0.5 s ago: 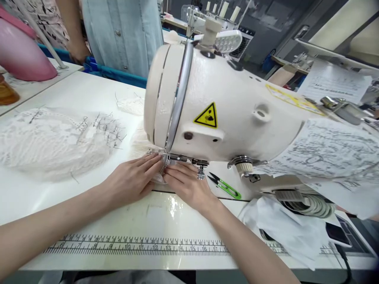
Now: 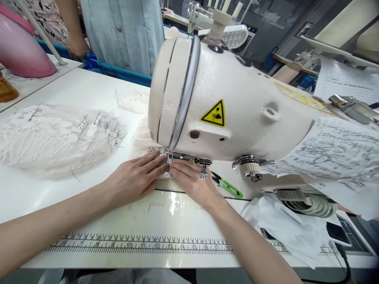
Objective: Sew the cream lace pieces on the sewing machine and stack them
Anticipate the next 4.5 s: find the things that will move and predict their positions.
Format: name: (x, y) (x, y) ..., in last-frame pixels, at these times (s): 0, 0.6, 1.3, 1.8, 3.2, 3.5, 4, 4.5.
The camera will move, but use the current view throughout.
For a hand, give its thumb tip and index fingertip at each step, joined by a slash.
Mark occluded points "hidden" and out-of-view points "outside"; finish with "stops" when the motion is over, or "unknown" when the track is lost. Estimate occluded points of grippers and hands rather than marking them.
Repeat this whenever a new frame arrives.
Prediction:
cream lace piece: (148, 147) (149, 145) (148, 145) (148, 143) (150, 140) (151, 138) stops
right hand: (177, 171)/(170, 172) (178, 168)/(172, 169) (170, 172)/(165, 170) (169, 175)/(163, 179) (179, 170)/(172, 169) (180, 167)/(174, 166) (177, 170)/(167, 170) (166, 176)/(164, 175)

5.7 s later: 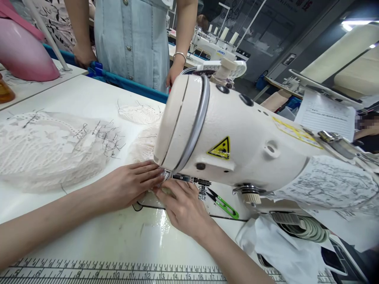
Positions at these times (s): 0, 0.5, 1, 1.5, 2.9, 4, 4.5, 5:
cream lace piece: hidden hidden hidden hidden hidden (33, 145) outside (137, 238)
left hand: (151, 185)/(166, 180) (157, 189)/(165, 180) (154, 191)/(165, 180) (156, 189)/(165, 177) (154, 187)/(164, 174) (94, 141)/(105, 126) outside (159, 226)/(166, 214)
right hand: (171, 196)/(156, 190) (178, 193)/(164, 189) (183, 190)/(170, 182) (185, 187)/(172, 177) (177, 189)/(167, 177) (181, 180)/(179, 179) (181, 180)/(179, 174) (184, 181)/(176, 175)

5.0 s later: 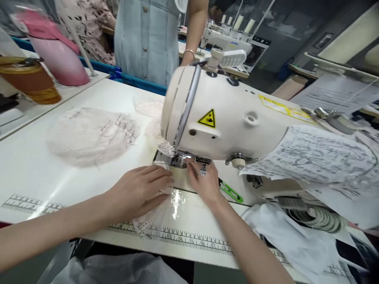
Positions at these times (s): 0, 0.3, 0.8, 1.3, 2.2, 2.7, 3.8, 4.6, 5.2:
cream lace piece: (151, 201) (154, 194) (159, 180) (161, 176) (161, 170) (160, 166) (163, 166) (165, 165) (161, 163)
left hand: (168, 194)/(174, 187) (163, 190)/(174, 187) (168, 178)/(177, 165) (170, 175)/(176, 163) (162, 191)/(172, 178) unknown
right hand: (191, 164)/(184, 161) (185, 176)/(171, 171) (186, 175)/(176, 167) (186, 174)/(174, 162) (187, 173)/(175, 170) (179, 177)/(172, 178) (177, 173)/(169, 175) (183, 170)/(177, 170) (176, 171)/(170, 171)

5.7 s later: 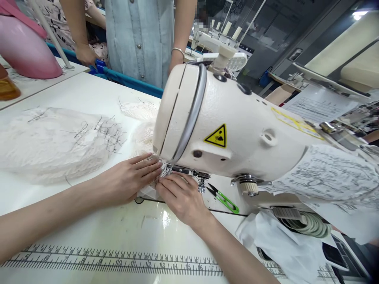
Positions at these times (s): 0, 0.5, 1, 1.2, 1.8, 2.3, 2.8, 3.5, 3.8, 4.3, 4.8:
cream lace piece: (152, 170) (154, 166) (154, 165) (154, 164) (155, 164) (152, 163) stops
left hand: (140, 181)/(163, 173) (150, 187)/(164, 173) (155, 187)/(161, 172) (157, 187)/(162, 172) (157, 182)/(165, 173) (150, 179)/(158, 180) (151, 186)/(147, 192) (149, 190)/(166, 174) (149, 190)/(166, 176) (147, 188)/(168, 174) (151, 189)/(168, 174)
right hand: (167, 184)/(159, 187) (170, 184)/(162, 185) (173, 183)/(165, 182) (174, 181)/(166, 180) (177, 179)/(169, 174) (173, 182)/(164, 180) (154, 195)/(158, 192) (159, 193)/(154, 198) (158, 193)/(154, 197) (162, 192)/(157, 196) (171, 187)/(163, 191)

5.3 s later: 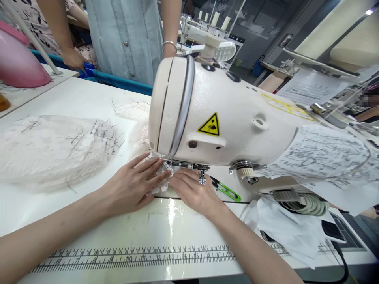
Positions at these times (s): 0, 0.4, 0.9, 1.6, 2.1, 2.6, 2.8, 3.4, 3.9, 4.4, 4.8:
cream lace piece: (149, 155) (146, 150) (145, 146) (143, 143) (144, 142) (144, 142) (143, 141) (142, 141) (142, 139) (143, 138) (152, 133)
left hand: (156, 188)/(170, 172) (157, 187)/(170, 181) (152, 180)/(163, 178) (151, 177)/(164, 170) (150, 177)/(167, 169) (151, 175)/(166, 168) (154, 175)/(164, 170) (154, 176)/(167, 168) (159, 175)/(166, 165) (160, 171)/(163, 161) (160, 132)/(159, 127)
right hand: (176, 179)/(172, 181) (176, 178)/(173, 180) (170, 180)/(164, 183) (174, 175)/(166, 175) (173, 171)/(168, 169) (174, 170)/(170, 165) (171, 176)/(169, 169) (170, 178)/(167, 169) (169, 178)/(169, 168) (184, 167)/(181, 167) (188, 171)/(185, 165)

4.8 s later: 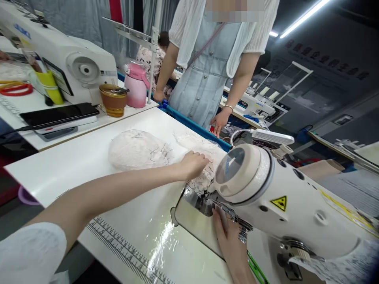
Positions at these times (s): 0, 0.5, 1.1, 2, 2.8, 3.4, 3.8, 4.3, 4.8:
cream lace piece: hidden (145, 157) (142, 155) (182, 245) (181, 221) (182, 220) (181, 218) (186, 209) (192, 209)
left hand: (203, 169)/(203, 165) (145, 156)/(144, 159) (147, 148)/(135, 146) (198, 202)/(190, 200) (198, 227)/(204, 210) (199, 227)/(205, 213) (199, 226)/(206, 212) (179, 260)/(191, 249) (191, 222)/(189, 231)
right hand: (218, 219)/(214, 210) (215, 213)/(212, 209) (216, 213)/(213, 209) (219, 216)/(213, 209) (208, 222)/(200, 206) (209, 222)/(203, 206) (210, 221)/(203, 207) (208, 234)/(197, 229) (205, 234)/(201, 235)

